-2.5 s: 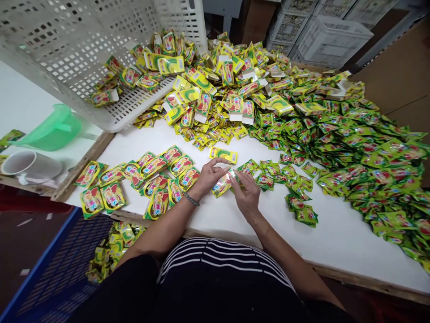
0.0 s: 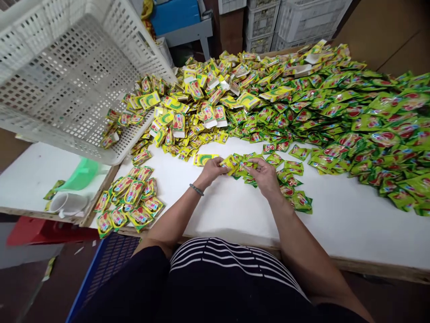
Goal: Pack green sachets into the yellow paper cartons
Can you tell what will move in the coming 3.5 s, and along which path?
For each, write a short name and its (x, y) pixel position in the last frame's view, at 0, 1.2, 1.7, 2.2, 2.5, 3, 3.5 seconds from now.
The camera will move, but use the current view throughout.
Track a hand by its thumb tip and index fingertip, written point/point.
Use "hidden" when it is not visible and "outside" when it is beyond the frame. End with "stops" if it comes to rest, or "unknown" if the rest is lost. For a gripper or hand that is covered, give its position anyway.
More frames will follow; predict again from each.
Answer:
yellow paper carton: (205, 160) (210, 175) (208, 177) (218, 181) (221, 182) (220, 188) (218, 189)
green sachet: hidden (246, 170) (242, 170) (240, 171) (238, 173) (230, 174) (227, 176)
left hand: (231, 168)/(225, 165) (226, 181)/(214, 169) (202, 189)/(202, 179) (215, 181)/(216, 180) (225, 186)/(224, 181) (229, 190)/(229, 180) (226, 188)/(226, 181)
right hand: (243, 166)/(244, 162) (239, 169)/(242, 167) (236, 169)/(241, 166) (237, 170)/(240, 168) (236, 171)/(238, 168) (232, 173)/(230, 168) (227, 174)/(229, 168)

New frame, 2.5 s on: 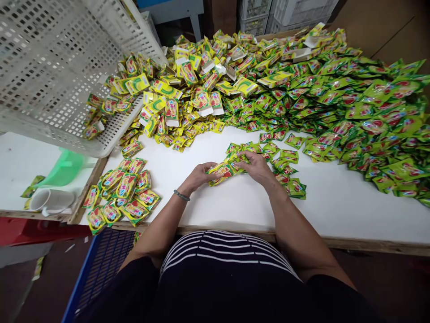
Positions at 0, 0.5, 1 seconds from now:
yellow paper carton: (220, 173) (217, 179) (213, 180)
green sachet: (236, 163) (228, 165) (225, 167)
right hand: (234, 161)/(236, 159) (230, 164)/(228, 159) (226, 165)/(227, 158)

